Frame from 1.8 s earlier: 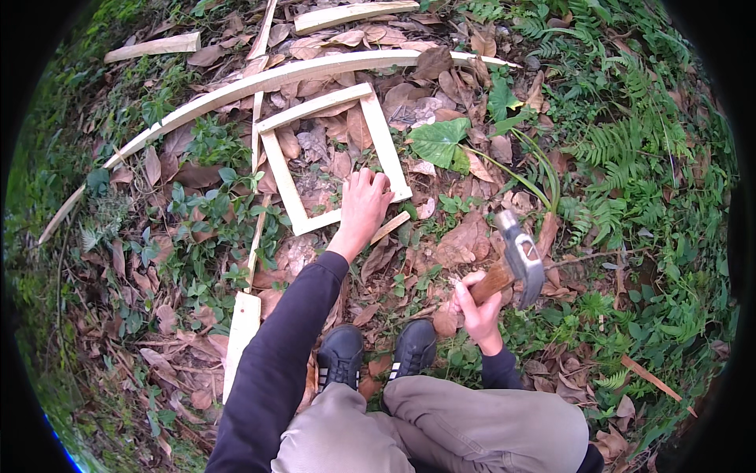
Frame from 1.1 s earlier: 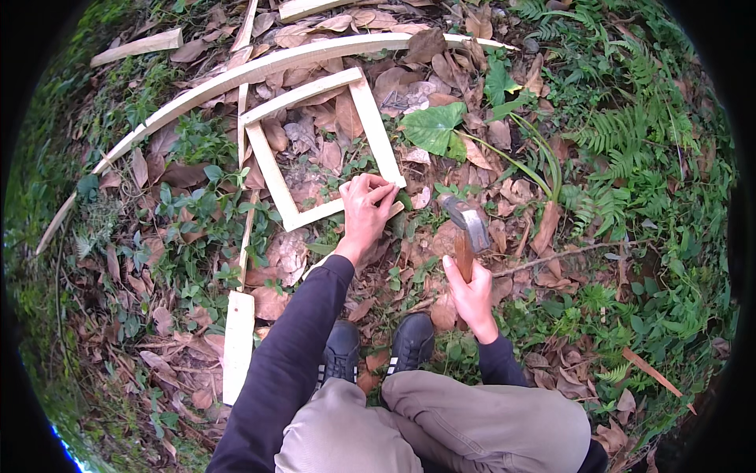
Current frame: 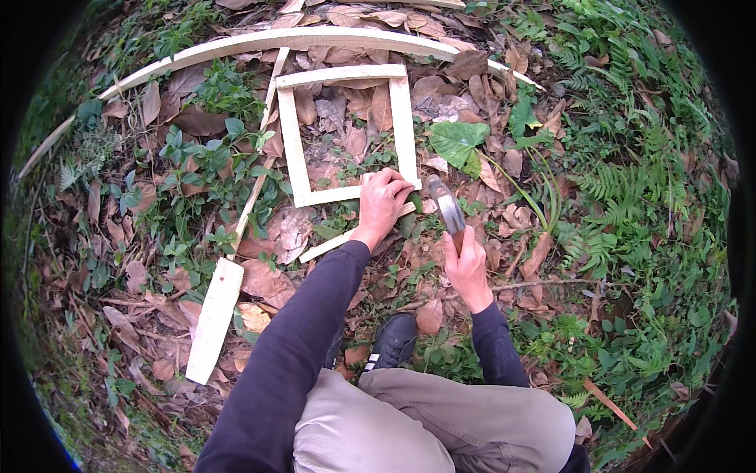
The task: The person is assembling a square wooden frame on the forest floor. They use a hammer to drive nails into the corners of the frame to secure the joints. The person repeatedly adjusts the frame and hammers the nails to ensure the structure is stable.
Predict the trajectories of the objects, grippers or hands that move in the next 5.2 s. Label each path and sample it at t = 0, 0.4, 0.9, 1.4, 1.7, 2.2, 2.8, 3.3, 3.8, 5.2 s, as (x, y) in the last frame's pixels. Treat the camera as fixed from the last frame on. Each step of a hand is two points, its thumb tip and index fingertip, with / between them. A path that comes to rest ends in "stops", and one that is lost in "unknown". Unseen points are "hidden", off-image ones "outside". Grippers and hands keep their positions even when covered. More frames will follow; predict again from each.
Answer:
claw hammer with wooden handle: (455, 227) (465, 230) (450, 222) (456, 228) (466, 239) (467, 231) (482, 233) (468, 217) (445, 217) (452, 228)
left hand: (410, 189)/(407, 188) (410, 191)/(408, 191) (410, 188)/(408, 187) (410, 188)/(408, 186) (410, 189)/(407, 188) (409, 189)/(407, 188) (410, 190)/(407, 189) (409, 189)/(408, 185) (404, 187)/(404, 182) (400, 187)/(388, 176)

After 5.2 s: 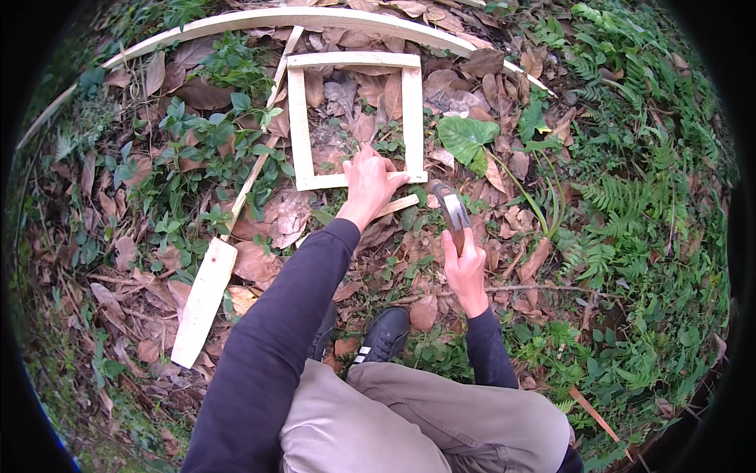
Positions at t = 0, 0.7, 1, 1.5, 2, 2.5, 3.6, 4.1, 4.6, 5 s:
claw hammer with wooden handle: (455, 225) (464, 235) (461, 233) (460, 229) (452, 216) (474, 224) (483, 216) (509, 256) (468, 235) (499, 241)
left hand: (404, 178)/(392, 166) (397, 186)/(397, 170) (398, 185)/(394, 172) (399, 175)/(388, 172) (400, 174)/(387, 167) (399, 173)/(384, 162) stops
right hand: (447, 235)/(455, 236) (454, 243)/(461, 246) (452, 242)/(459, 243) (449, 238)/(456, 240) (442, 228)/(450, 227) (450, 233)/(462, 221) (462, 229)/(473, 204) (461, 247)/(471, 233) (460, 240)/(460, 231) (467, 234)/(466, 222)

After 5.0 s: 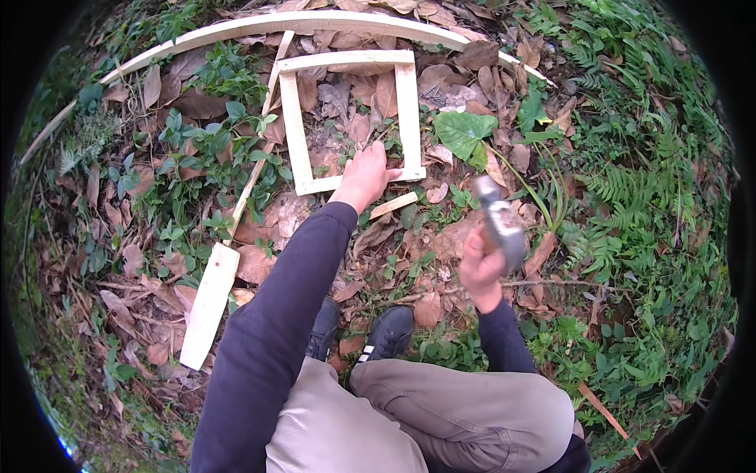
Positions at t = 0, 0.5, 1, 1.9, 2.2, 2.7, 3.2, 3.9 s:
claw hammer with wooden handle: (496, 234) (439, 209) (438, 208) (502, 238) (484, 223) (443, 188) (424, 191) (417, 200)
square wooden frame: (351, 121) (347, 123) (344, 123) (350, 118) (343, 116) (346, 119) (352, 134) (345, 137)
left hand: (398, 172)/(377, 157) (395, 172)/(374, 161) (394, 171)/(372, 156) (399, 149)/(381, 142) (410, 134)/(385, 127) (406, 139)/(380, 138) (404, 147)/(381, 156) (379, 149)/(354, 148)
right hand: (463, 229)/(462, 217) (437, 221)/(446, 211) (437, 226)/(444, 224) (486, 245)/(480, 243) (461, 226)/(465, 230) (408, 198)/(429, 176) (392, 218)/(411, 200) (396, 222)/(406, 208)

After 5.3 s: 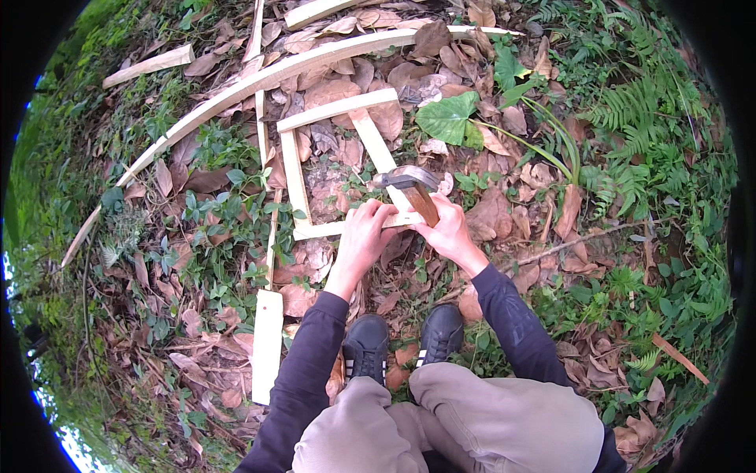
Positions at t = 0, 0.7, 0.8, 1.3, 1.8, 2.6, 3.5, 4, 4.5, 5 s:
claw hammer with wooden handle: (421, 202) (409, 161) (418, 158) (413, 158) (417, 159) (417, 157) (435, 278) (392, 271) (406, 265) (415, 264)
left hand: (397, 230)/(395, 209) (394, 235)/(391, 218) (396, 231)/(392, 214) (395, 231)/(392, 215) (397, 227)/(392, 217) (401, 222)/(392, 217) (369, 191)/(358, 200) (346, 180)/(344, 193) (349, 180)/(345, 194) (361, 186)/(354, 199)
right hand: (415, 226)/(413, 207) (393, 192)/(408, 181) (399, 186)/(410, 173) (397, 186)/(409, 173) (399, 184)/(412, 173) (400, 182)/(410, 169) (431, 292)/(439, 283) (390, 283)/(401, 273) (405, 280)/(414, 270) (425, 282)/(430, 264)

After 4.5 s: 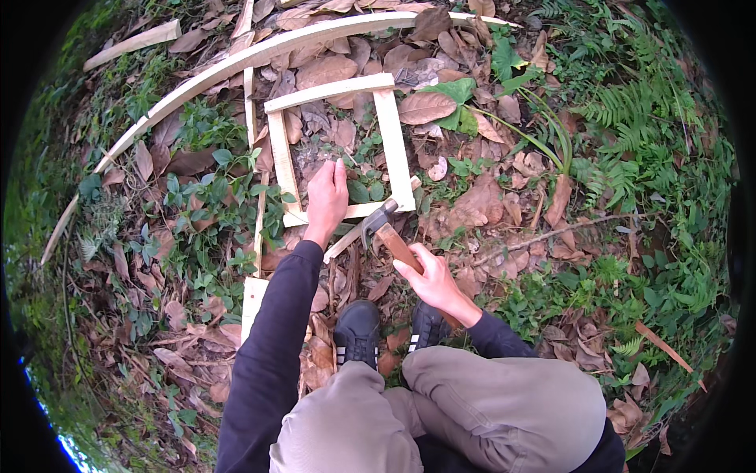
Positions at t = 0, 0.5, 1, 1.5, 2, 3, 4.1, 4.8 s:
claw hammer with wooden handle: (398, 250) (407, 249) (395, 249) (404, 234) (419, 217) (413, 221) (451, 179) (453, 203)
left hand: (341, 162)/(336, 176) (352, 168)/(344, 181) (352, 168)/(345, 182) (351, 166)/(343, 180) (347, 167)/(341, 179) (352, 164)/(345, 178) (388, 204)/(371, 189) (389, 197)/(360, 198)
right hand: (398, 265)/(406, 255) (417, 266)/(423, 249) (415, 248)/(419, 237) (427, 233)/(432, 226) (437, 222)/(443, 221) (437, 221)/(442, 222) (448, 192)/(450, 193) (445, 215)/(452, 212)

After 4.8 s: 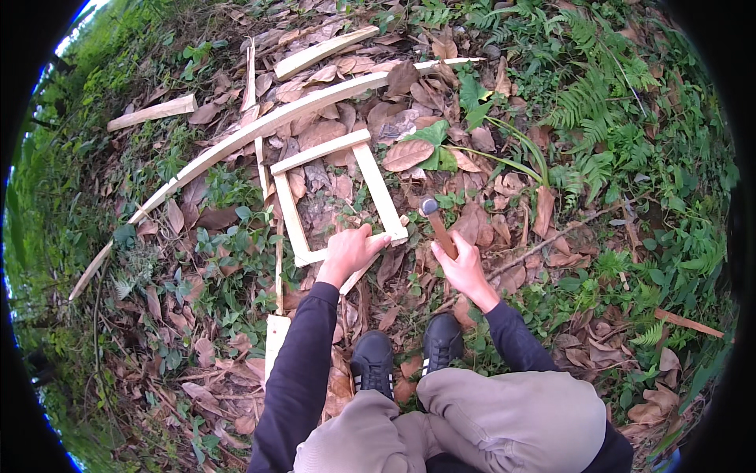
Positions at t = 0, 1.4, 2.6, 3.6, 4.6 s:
claw hammer with wooden handle: (442, 233) (433, 240) (432, 250) (406, 216) (461, 197)
right hand: (435, 244)/(442, 241) (445, 259)/(457, 251) (445, 263)/(458, 254) (422, 245)/(434, 228) (446, 233)/(457, 222)

